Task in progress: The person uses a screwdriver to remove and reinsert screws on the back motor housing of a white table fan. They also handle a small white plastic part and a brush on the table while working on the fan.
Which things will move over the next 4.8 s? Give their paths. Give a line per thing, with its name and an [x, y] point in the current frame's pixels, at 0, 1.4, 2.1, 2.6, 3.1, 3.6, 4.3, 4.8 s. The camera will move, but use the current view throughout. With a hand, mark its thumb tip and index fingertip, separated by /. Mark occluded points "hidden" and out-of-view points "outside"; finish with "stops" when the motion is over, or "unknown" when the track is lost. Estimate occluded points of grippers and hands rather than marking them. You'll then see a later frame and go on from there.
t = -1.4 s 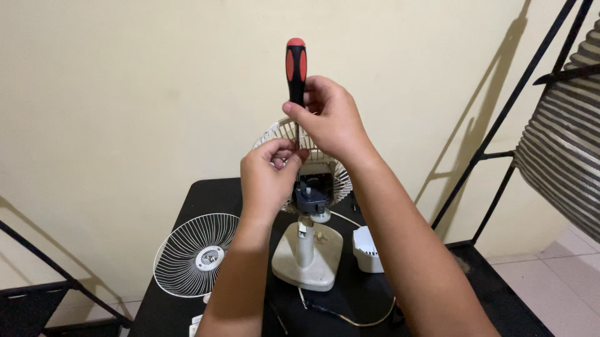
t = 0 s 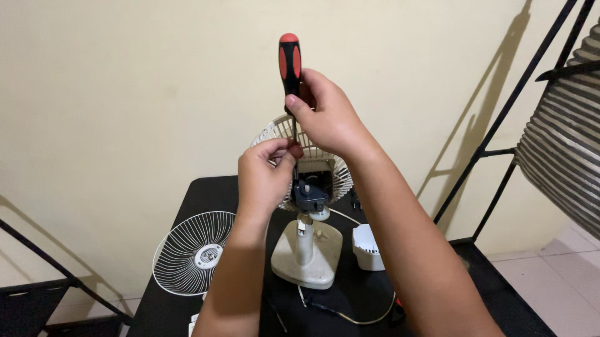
red and black screwdriver: [292, 92] [296, 94] [291, 93] [294, 93] [292, 94] [295, 94] [305, 93] [300, 101]
left hand: [297, 149]/[295, 143] [303, 156]/[300, 148] [303, 156]/[297, 153] [300, 155]/[296, 148] [309, 161]/[296, 157] [301, 153]/[298, 146] [312, 157]/[301, 154] [298, 156]/[299, 149]
right hand: [291, 98]/[290, 82] [287, 104]/[294, 83] [287, 103]/[293, 86] [289, 101]/[290, 81] [285, 101]/[288, 84] [285, 102]/[293, 80] [292, 99]/[294, 72] [283, 113]/[297, 85]

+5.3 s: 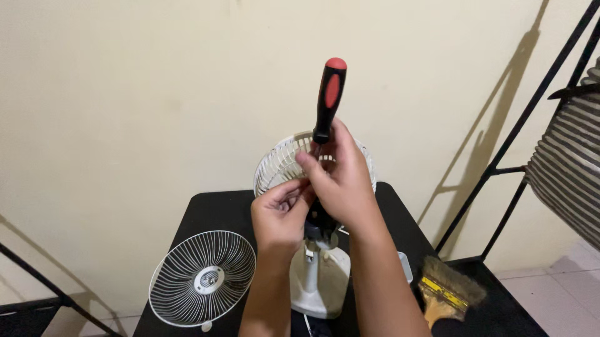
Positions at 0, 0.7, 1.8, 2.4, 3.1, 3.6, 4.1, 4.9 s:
red and black screwdriver: [323, 126] [322, 130] [319, 132] [312, 139] [306, 138] [318, 136] stops
left hand: [310, 190]/[311, 177] [311, 192]/[309, 182] [314, 195]/[308, 180] [311, 194]/[306, 180] [311, 193]/[307, 183] [312, 194]/[305, 185] [312, 196]/[308, 186] [303, 213]/[304, 207]
right hand: [304, 152]/[319, 120] [312, 143]/[327, 116] [319, 81]/[322, 79] [312, 89]/[300, 80] [304, 81]/[309, 79] [317, 88]/[310, 76] [320, 82]/[311, 70] [314, 81]/[316, 66]

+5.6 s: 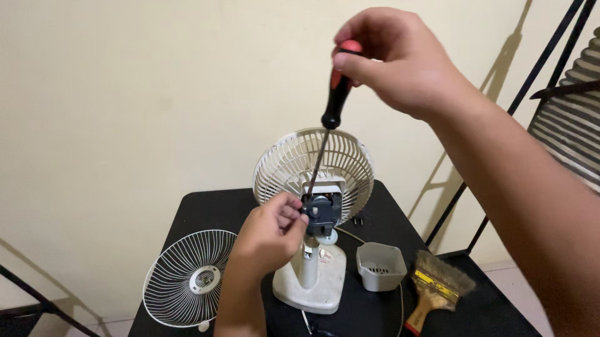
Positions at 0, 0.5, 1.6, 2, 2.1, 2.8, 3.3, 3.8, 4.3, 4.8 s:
red and black screwdriver: [332, 117] [405, 178] [403, 184] [401, 184] [401, 184] [402, 185] [398, 182] [398, 178] [435, 185] [428, 229]
white table fan: [316, 212] [311, 208] [316, 199] [317, 200] [316, 200] [317, 201] [317, 201] [320, 203] [321, 210] [318, 214]
left hand: [305, 222]/[302, 211] [321, 231]/[301, 208] [324, 228]/[306, 206] [323, 227]/[306, 206] [323, 228]/[306, 206] [322, 228]/[305, 207] [319, 228]/[302, 207] [322, 225]/[304, 204] [322, 234]/[304, 206] [324, 261]/[309, 253]
right hand: [340, 57]/[342, 45] [467, 161]/[478, 155] [461, 167]/[455, 167] [460, 167]/[451, 170] [459, 169]/[450, 170] [460, 167]/[452, 169] [451, 163]/[444, 164] [452, 162]/[440, 168] [503, 170]/[494, 174] [461, 192]/[460, 189]

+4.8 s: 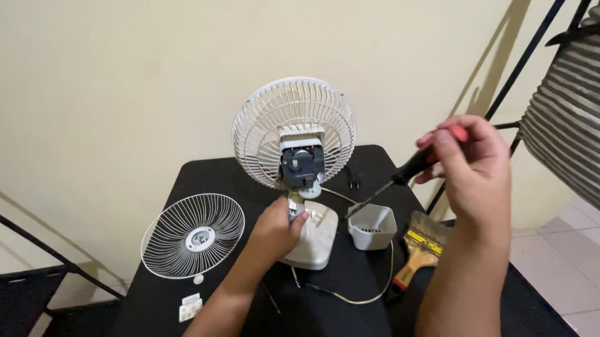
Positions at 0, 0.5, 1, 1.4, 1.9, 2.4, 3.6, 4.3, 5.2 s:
red and black screwdriver: [405, 174] [368, 199] [356, 230] [342, 244] [341, 246] [332, 275] [357, 249] stops
white table fan: [299, 167] [299, 161] [298, 160] [289, 161] [289, 164] [287, 171] [280, 178] stops
left hand: [307, 215]/[293, 207] [313, 205]/[300, 200] [303, 213]/[305, 197] [306, 215]/[299, 198] [309, 219]/[303, 193] [316, 219]/[297, 198] [304, 218]/[299, 211] [277, 216]/[284, 187] [240, 181]/[269, 165]
right hand: [440, 134]/[440, 131] [381, 172]/[384, 160] [379, 223]/[389, 219] [360, 247]/[372, 242] [356, 253]/[369, 247] [347, 285]/[335, 260] [368, 266]/[361, 241] [364, 258]/[361, 243] [360, 262]/[352, 247]

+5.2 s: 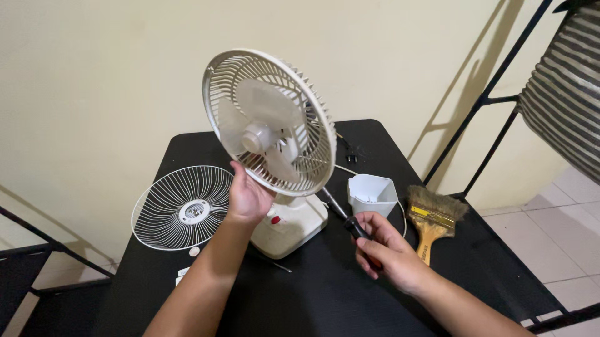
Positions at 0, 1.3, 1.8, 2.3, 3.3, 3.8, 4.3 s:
red and black screwdriver: [352, 226] [338, 237] [340, 235] [340, 228] [331, 243] [337, 239] [338, 225]
left hand: [232, 158]/[264, 142] [248, 147]/[281, 144] [241, 148]/[271, 139] [249, 150]/[270, 143] [245, 148]/[272, 140] [260, 176]/[289, 156] [294, 194]/[292, 180]
right hand: [359, 241]/[351, 225] [338, 253]/[331, 232] [337, 252]/[334, 230] [331, 243]/[332, 224] [335, 252]/[321, 238] [343, 240]/[324, 239] [343, 224]/[325, 233]

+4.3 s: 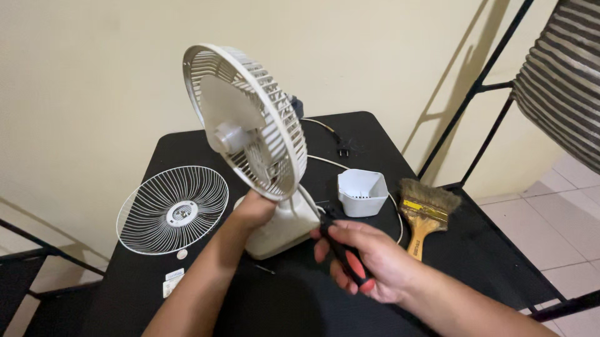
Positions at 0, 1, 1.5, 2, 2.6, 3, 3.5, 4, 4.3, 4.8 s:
red and black screwdriver: [328, 227] [328, 195] [333, 200] [328, 203] [325, 199] stops
white table fan: [262, 153] [265, 138] [266, 136] [262, 137] [261, 136] [261, 125] [258, 133] [258, 137] [257, 133] [250, 133]
left hand: [287, 193]/[285, 179] [288, 168]/[285, 153] [290, 167]/[288, 152] [288, 167]/[287, 153] [288, 167]/[287, 153] [289, 159]/[290, 148] [285, 160]/[283, 144] [286, 160]/[285, 146] [283, 168]/[279, 143] [251, 150]/[265, 138]
right hand: [333, 226]/[316, 237] [334, 197]/[345, 216] [334, 210]/[335, 212] [328, 213]/[337, 216] [331, 201]/[313, 201] [328, 203]/[325, 214] [320, 205]/[324, 213] [331, 207]/[332, 213] [330, 199]/[324, 206] [325, 208]/[332, 203]

